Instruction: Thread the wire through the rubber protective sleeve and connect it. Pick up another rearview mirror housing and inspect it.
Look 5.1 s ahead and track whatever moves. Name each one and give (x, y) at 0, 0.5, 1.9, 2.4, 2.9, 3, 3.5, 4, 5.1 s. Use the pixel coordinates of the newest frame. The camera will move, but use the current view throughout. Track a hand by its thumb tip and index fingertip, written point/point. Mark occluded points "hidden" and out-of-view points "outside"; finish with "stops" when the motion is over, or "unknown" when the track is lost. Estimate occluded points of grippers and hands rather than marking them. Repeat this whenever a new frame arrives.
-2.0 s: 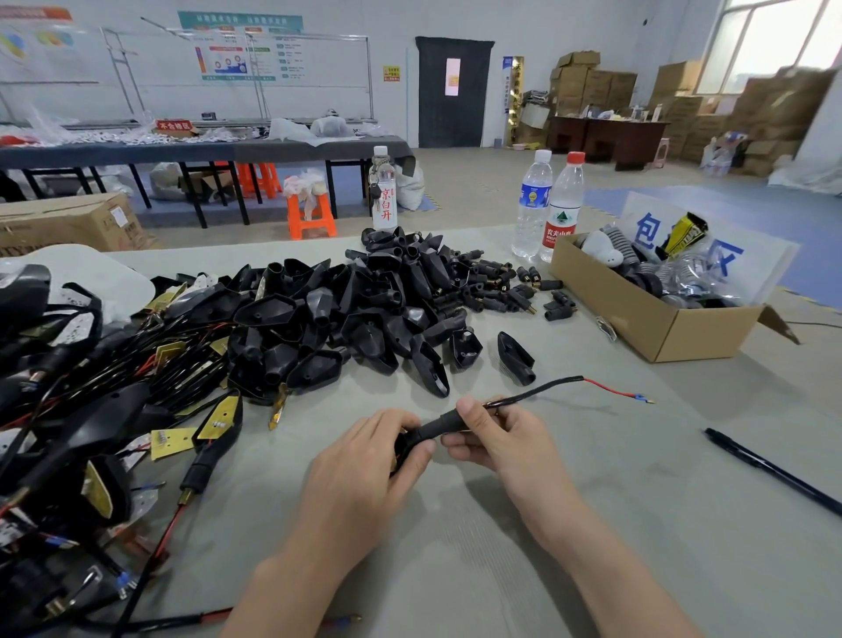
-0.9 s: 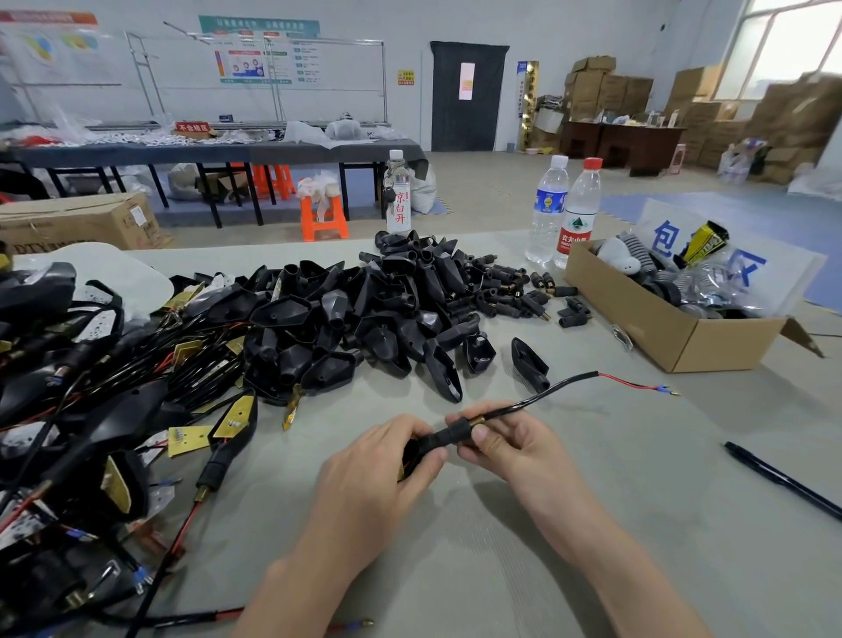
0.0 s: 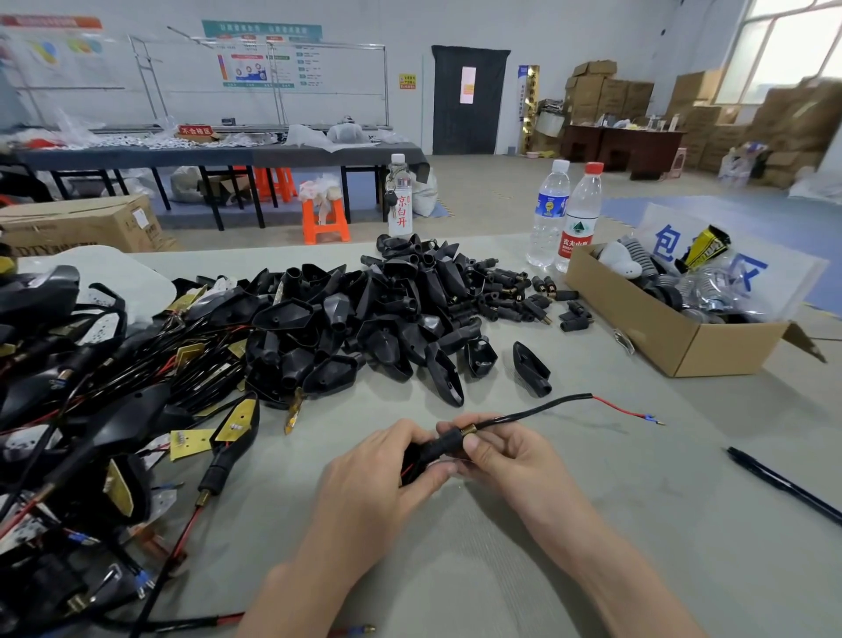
assembled black housing with yellow board, sleeve and wire: (437, 449) (430, 452) (448, 428) (242, 388) outside outside hidden hidden hidden
left hand: (456, 468)/(428, 455) (458, 469)/(426, 451) (423, 417)/(422, 402) (160, 378)/(200, 372) outside outside (7, 305)/(19, 321) (202, 386)/(211, 391) (204, 371)/(190, 379)
right hand: (463, 439)/(451, 428) (456, 442)/(443, 430) (510, 404)/(494, 400) (349, 368)/(329, 353) outside outside (236, 391)/(224, 385) (311, 407)/(287, 404) (329, 412)/(309, 405)

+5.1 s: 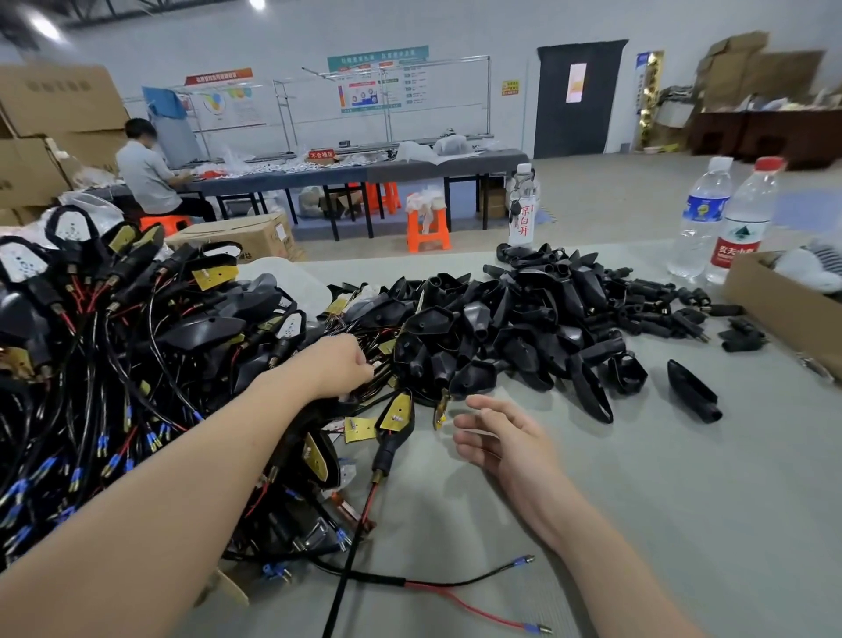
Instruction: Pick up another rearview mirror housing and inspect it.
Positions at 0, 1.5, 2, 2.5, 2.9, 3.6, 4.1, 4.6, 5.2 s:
black and red wire with LED board: hidden (411, 364) (388, 397) (394, 409) (402, 410) (421, 412) (416, 415) (421, 414) (429, 413)
black plastic mirror housing: (591, 392) (591, 392) (591, 392) (591, 380) (577, 389) (551, 434) (540, 436) (529, 434) (537, 419)
left hand: (367, 367)/(357, 373) (387, 324)/(412, 321) (427, 396)/(442, 394) (456, 423)/(463, 418) (463, 419)/(469, 417) (488, 426)/(490, 423) (478, 417)/(481, 416) (481, 418)/(484, 414) (499, 429)/(499, 423)
right hand: (479, 414)/(461, 405) (500, 390)/(463, 400) (492, 394)/(481, 404) (590, 381)/(595, 356) (580, 394)/(583, 401) (554, 460)/(558, 443) (540, 435)/(521, 431) (537, 437)/(524, 414) (542, 439)/(536, 410)

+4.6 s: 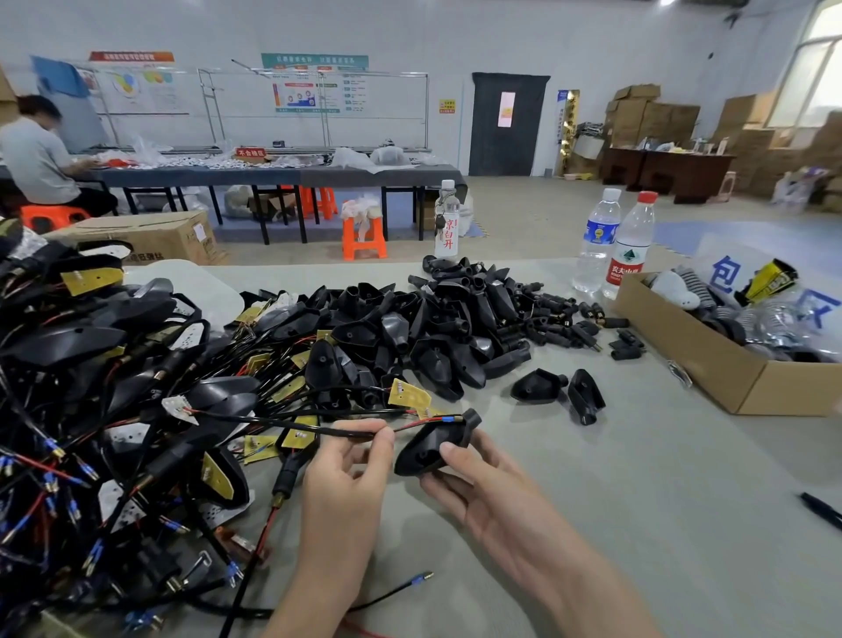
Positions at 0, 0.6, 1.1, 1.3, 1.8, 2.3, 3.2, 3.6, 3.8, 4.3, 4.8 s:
black and red wire with LED board: (322, 430) (331, 428) (329, 424) (329, 427) (331, 440) (342, 446) (382, 430) (410, 428) (442, 411) (453, 413) (496, 426)
black plastic mirror housing: (434, 445) (443, 429) (444, 432) (442, 430) (416, 450) (409, 461) (430, 434) (467, 424) (497, 415) (498, 415) (432, 441)
left hand: (385, 431)/(388, 427) (403, 442)/(403, 435) (402, 441)/(402, 432) (398, 441)/(398, 432) (410, 451)/(417, 446) (423, 458)/(427, 441) (379, 423)/(390, 422) (426, 450)/(409, 453) (390, 448)/(386, 427) (353, 421)/(374, 414) (393, 439)/(397, 431)
right hand: (437, 447)/(428, 425) (441, 450)/(440, 420) (430, 447)/(440, 419) (433, 453)/(439, 421) (408, 453)/(396, 437) (459, 433)/(432, 426) (474, 424)/(455, 423) (517, 413)/(499, 411) (547, 407)/(530, 406) (553, 402)/(534, 401) (485, 415)/(464, 423)

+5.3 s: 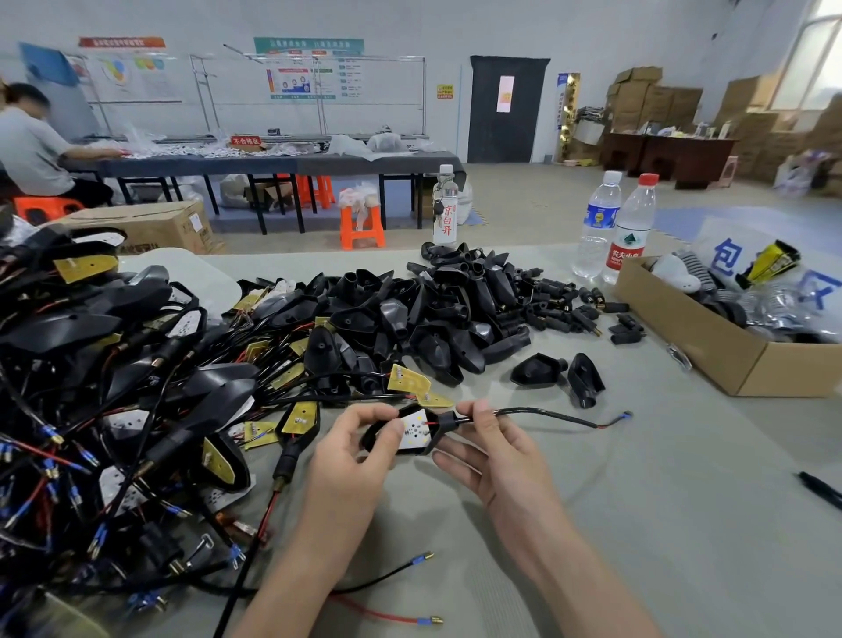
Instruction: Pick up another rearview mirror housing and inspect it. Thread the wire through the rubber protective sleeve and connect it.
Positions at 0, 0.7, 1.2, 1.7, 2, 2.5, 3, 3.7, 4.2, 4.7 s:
black and red wire with LED board: (500, 412) (499, 411) (439, 423) (427, 437) (404, 435) (405, 426) (409, 454) (410, 490) (405, 483) (406, 485)
black plastic mirror housing: (410, 430) (410, 435) (348, 453) (344, 451) (330, 444) (337, 431) (339, 451) (345, 466) (340, 463) (338, 463)
black rubber sleeve with threaded bolt: hidden hidden hidden hidden hidden hidden (572, 369) (574, 421) (561, 425) (526, 444)
left hand: (397, 424)/(399, 416) (400, 428)/(406, 414) (315, 425)/(320, 402) (523, 411)/(546, 405) (465, 380)/(475, 383) (473, 381)/(473, 394) (489, 401)/(498, 415) (502, 445)/(512, 456) (498, 438)/(506, 454) (500, 442)/(509, 449)
right hand: (475, 400)/(449, 410) (466, 404)/(437, 399) (520, 403)/(495, 402) (505, 427)/(486, 423) (565, 352)/(547, 356) (509, 332)/(530, 340) (582, 364)/(573, 362) (572, 419)/(572, 397) (552, 438)/(539, 402) (532, 456)/(510, 430)

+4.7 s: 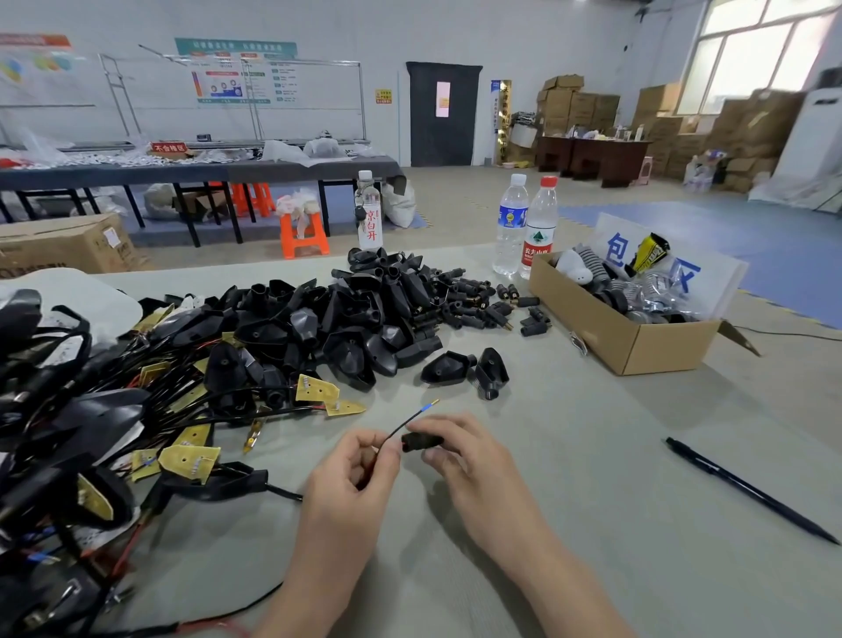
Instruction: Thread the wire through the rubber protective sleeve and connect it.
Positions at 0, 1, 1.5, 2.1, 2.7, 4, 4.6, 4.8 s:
black and red wire with LED board: (295, 496) (302, 486) (357, 488) (296, 480) (293, 480) (284, 504) (345, 478) (350, 468)
left hand: (394, 441)/(399, 447) (376, 421)/(374, 438) (382, 445)/(380, 471) (398, 462)/(395, 486) (391, 470)/(396, 486) (388, 454)/(395, 454) (384, 454)/(386, 453) (384, 456)/(385, 453)
right hand: (430, 451)/(402, 429) (434, 436)/(432, 414) (449, 435)/(457, 424) (456, 430)/(464, 419) (454, 428)/(457, 412) (449, 428)/(452, 415) stops

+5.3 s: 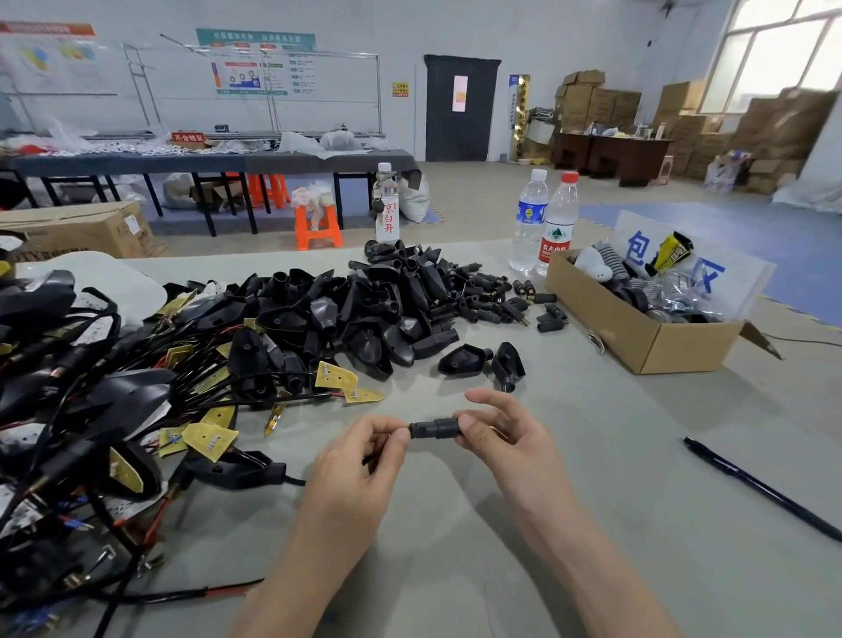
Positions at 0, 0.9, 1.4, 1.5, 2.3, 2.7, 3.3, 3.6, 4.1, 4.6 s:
black and red wire with LED board: (371, 455) (375, 455) (382, 460) (392, 456) (427, 446) (421, 448) (463, 424) (468, 415) (491, 413) (488, 407)
black plastic mirror housing: (236, 470) (242, 469) (245, 470) (245, 470) (274, 475) (282, 477) (324, 459) (362, 454) (387, 452) (391, 431)
black rubber sleeve with threaded bolt: (435, 429) (443, 424) (442, 427) (439, 431) (464, 438) (443, 444) (402, 440) (406, 435) (441, 431) (451, 417)
left hand: (403, 433)/(405, 432) (407, 439)/(407, 438) (418, 438)/(415, 428) (430, 451)/(428, 435) (418, 450)/(417, 459) (421, 448)/(428, 448) (386, 445)/(389, 442) (390, 444)/(393, 435) (404, 458)/(400, 433) (406, 448)/(401, 424)
right hand: (462, 417)/(464, 395) (474, 415)/(471, 390) (479, 412)/(477, 385) (474, 415)/(473, 387) (474, 416)/(468, 398) (457, 417)/(436, 408) (552, 388)/(508, 388) (463, 419)/(455, 417) (480, 411)/(473, 412) (473, 403)/(458, 402)

